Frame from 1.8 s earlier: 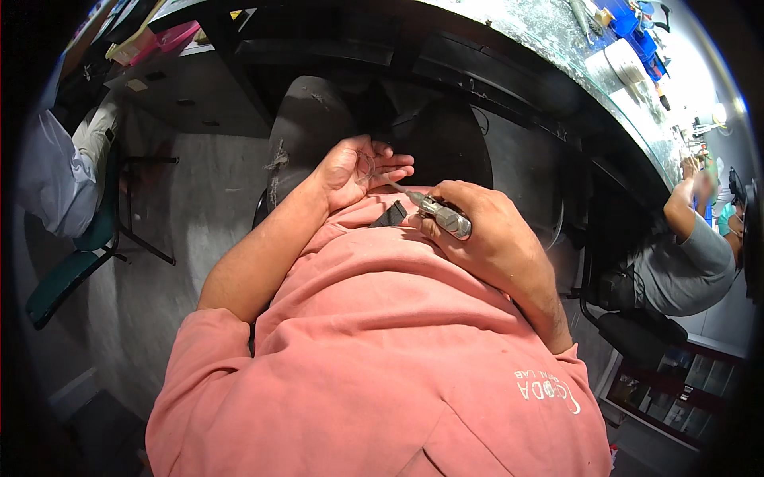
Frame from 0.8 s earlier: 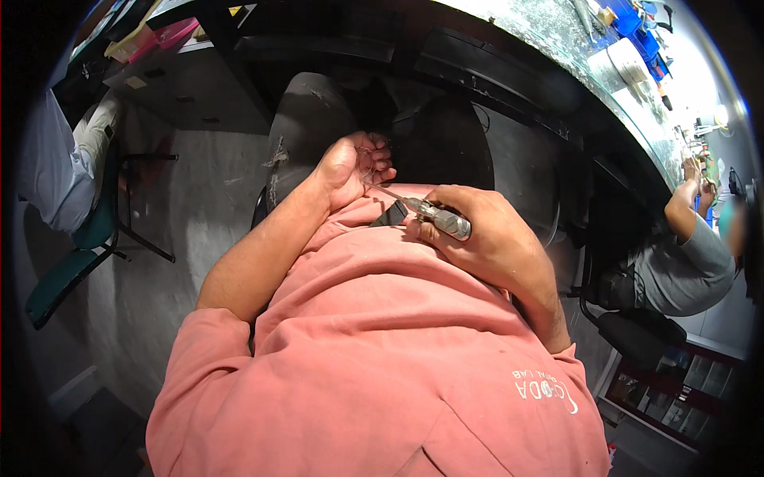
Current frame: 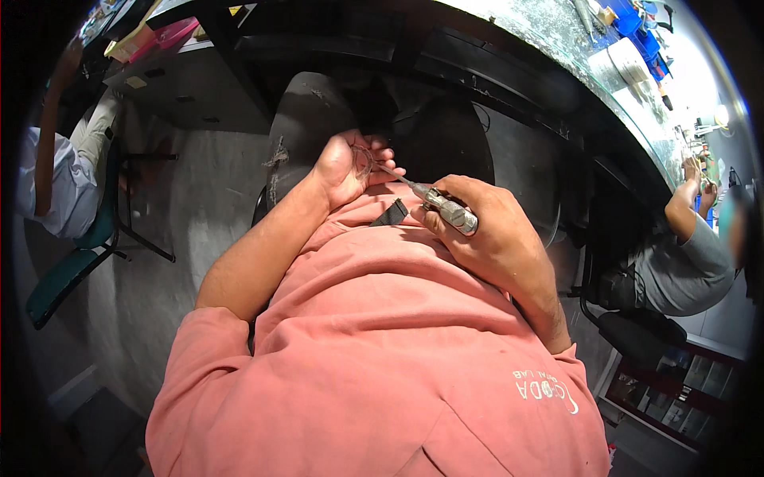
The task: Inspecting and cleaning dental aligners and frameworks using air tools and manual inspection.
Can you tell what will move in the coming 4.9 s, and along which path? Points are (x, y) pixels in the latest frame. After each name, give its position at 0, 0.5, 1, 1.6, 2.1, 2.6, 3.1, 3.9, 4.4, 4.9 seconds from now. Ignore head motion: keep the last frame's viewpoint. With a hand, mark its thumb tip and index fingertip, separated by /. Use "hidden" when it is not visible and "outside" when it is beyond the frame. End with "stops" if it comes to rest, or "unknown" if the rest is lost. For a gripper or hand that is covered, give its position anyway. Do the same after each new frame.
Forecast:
metal air blow gun: (444, 206) (456, 204) (457, 205) (457, 202) (532, 178) (472, 208) (528, 172) (508, 175) (524, 174) (517, 157)
clear dental aligner: (363, 161) (370, 162) (369, 159) (368, 156) (381, 165) (400, 195) (400, 151) (461, 158) (471, 144) (456, 99)
left hand: (366, 137)/(376, 146) (375, 144)/(389, 162) (371, 123)/(389, 164) (369, 124)/(386, 160) (345, 102)/(372, 150) (332, 100)/(399, 180) (338, 168)/(380, 147) (434, 185)/(419, 117) (424, 165)/(450, 165) (413, 109)/(426, 115)
right hand: (421, 221)/(435, 206) (430, 213)/(440, 199) (432, 214)/(437, 199) (436, 212)/(440, 201) (508, 181)/(503, 164) (445, 206)/(454, 192) (497, 184)/(513, 146) (461, 178)/(478, 152) (483, 162)/(498, 145) (481, 162)/(502, 131)

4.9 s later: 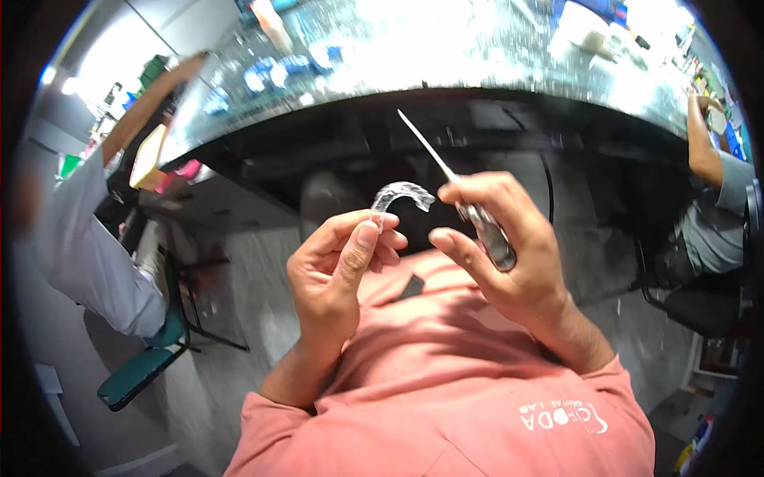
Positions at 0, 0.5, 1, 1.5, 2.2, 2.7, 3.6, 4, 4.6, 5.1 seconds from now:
metal air blow gun: (477, 219) (468, 246) (453, 254) (470, 244) (454, 256) (444, 269) stops
clear dental aligner: (401, 193) (340, 52) hidden hidden hidden hidden hidden hidden hidden hidden
clear dental aligner: hidden (218, 70) (227, 71) (273, 126) (370, 237) (378, 240) (381, 244) (380, 244) (383, 244) (388, 244)
left hand: (364, 223)/(384, 217) (348, 55)/(333, 54) (233, 70)/(219, 72) (198, 116)/(188, 102) (366, 195)/(388, 220) (380, 198)/(396, 231) (388, 203)/(419, 215) (386, 201)/(420, 212) (385, 201)/(417, 214) (400, 225)/(418, 209)
right hand: (444, 239)/(456, 201) (446, 258)/(450, 239) (441, 267)/(438, 242) (459, 252)/(465, 236) (443, 270)/(449, 256) (428, 282)/(439, 269) (431, 284)/(442, 272) stops

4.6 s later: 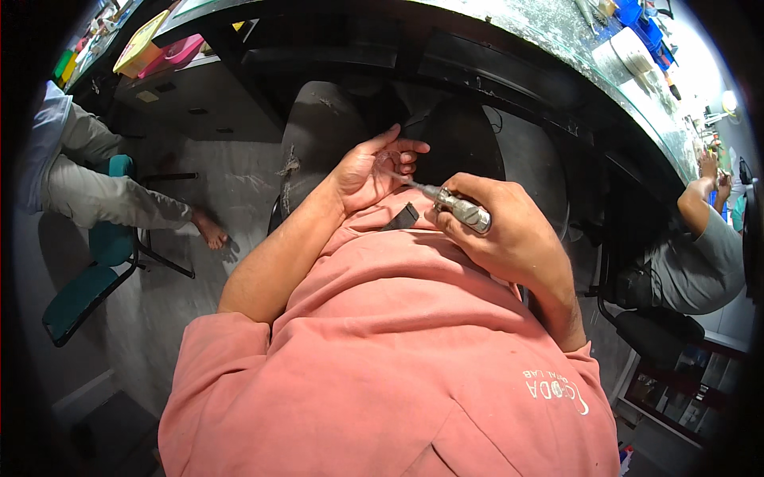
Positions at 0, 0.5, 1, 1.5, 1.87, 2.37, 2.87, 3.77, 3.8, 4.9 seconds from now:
metal air blow gun: (456, 206) (456, 205) (469, 207) (463, 210) (464, 211) (459, 202) (462, 199) (476, 205) (475, 200) (465, 193)
left hand: (395, 124)/(424, 148) (403, 153)/(425, 144) (408, 135)/(418, 148) (406, 141)/(425, 150) (403, 141)/(404, 154) (402, 137)/(405, 154) (399, 134)/(403, 145) (402, 135)/(390, 151) (402, 135)/(389, 152) (393, 130)/(409, 141)
right hand: (438, 217)/(451, 210) (443, 220)/(452, 205) (456, 219)/(464, 208) (450, 222)/(461, 207) (447, 225)/(456, 207) (446, 214)/(456, 203) (448, 209)/(461, 199) (460, 206)/(469, 198) (459, 207)/(468, 200) (448, 204)/(458, 198)

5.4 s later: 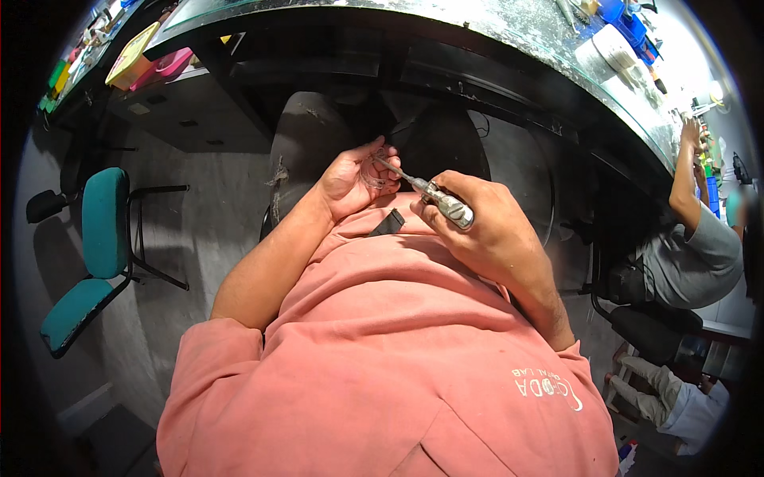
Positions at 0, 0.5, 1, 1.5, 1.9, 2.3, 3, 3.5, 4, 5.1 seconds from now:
metal air blow gun: (442, 200) (439, 209) (439, 217) (441, 224) (448, 228) (458, 206) (529, 136) (535, 120) (525, 124) (525, 124)
clear dental aligner: (376, 172) (376, 177) (379, 185) (378, 187) (380, 185) (377, 176) outside outside outside outside
left hand: (378, 138)/(390, 151) (388, 146)/(396, 163) (395, 155)/(404, 175) (399, 155)/(408, 177) (396, 154)/(407, 171) (390, 150)/(390, 169) outside outside (329, 171)/(325, 131) (308, 155)/(316, 142)
right hand: (425, 211)/(437, 205) (428, 224)/(436, 212) (431, 234)/(436, 215) (426, 242)/(432, 221) (431, 245)/(435, 218) (446, 217)/(454, 206) (515, 128)/(524, 121) (516, 105)/(530, 98) (481, 157)/(533, 138) (374, 103)/(337, 128)

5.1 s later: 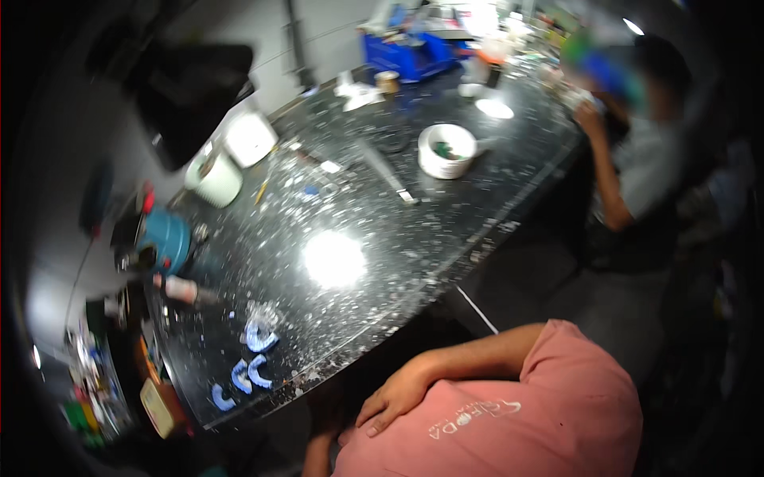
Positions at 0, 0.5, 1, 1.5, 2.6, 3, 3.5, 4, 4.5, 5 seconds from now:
grey drawer: hidden hidden hidden hidden (611, 117) (611, 117) (603, 124) (601, 126) (602, 140) (607, 149)
left hand: (342, 401)/(337, 388) (335, 403)/(338, 395) (366, 387)/(366, 382) (536, 321)/(533, 316) (634, 175)/(635, 179) (587, 144)/(586, 139) (577, 134)/(576, 125) (580, 130)/(580, 123) (601, 153)/(604, 155) (622, 166)/(619, 174)
right hand: (375, 436)/(361, 426) (496, 358)/(494, 350) (571, 465)/(574, 470) (631, 342)/(623, 347) (691, 268)/(687, 271) (685, 204)/(682, 206) (686, 170)/(683, 174) (684, 166)/(681, 170) (664, 144)/(662, 148) (616, 81)/(611, 75)

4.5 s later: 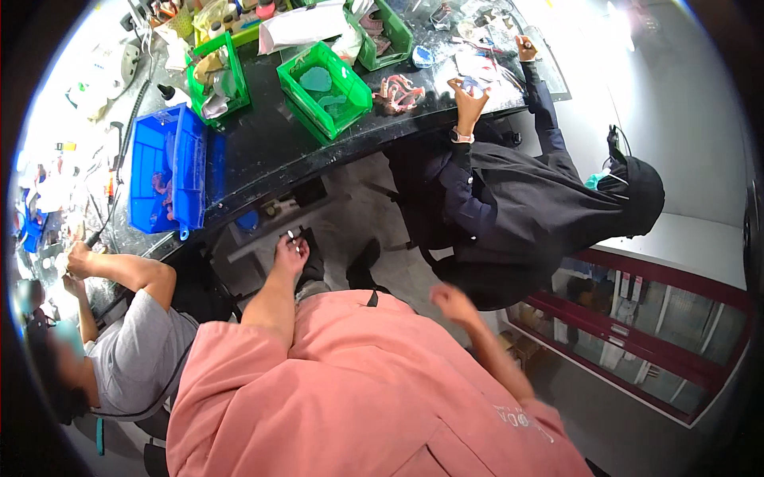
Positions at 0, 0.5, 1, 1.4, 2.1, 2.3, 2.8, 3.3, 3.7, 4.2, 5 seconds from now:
grey drawer: (278, 221) (297, 230) hidden hidden hidden hidden hidden hidden hidden hidden hidden
pink denture framework: (398, 94) (393, 95) (349, 220) (376, 262) (377, 273) (383, 278) (401, 272) (403, 261) (406, 266) (403, 249) (399, 249)
left hand: (285, 232)/(292, 235) (281, 281)/(285, 283) (340, 271)/(322, 218) (332, 268)/(358, 254) (321, 346)/(335, 246) (336, 364)/(337, 250) (309, 340)/(329, 300) (293, 291)/(333, 279) (307, 281)/(346, 269) (309, 277)/(344, 264) (376, 334)/(340, 204)
right hand: (432, 292)/(431, 290) (412, 104)/(411, 83) (384, 261)/(416, 190) (427, 313)/(428, 220) (454, 286)/(410, 256) (460, 292)/(416, 258) (466, 305)/(445, 256) (456, 322)/(454, 268) (452, 347)/(452, 280) (468, 289)/(441, 247) (466, 271)/(457, 195)

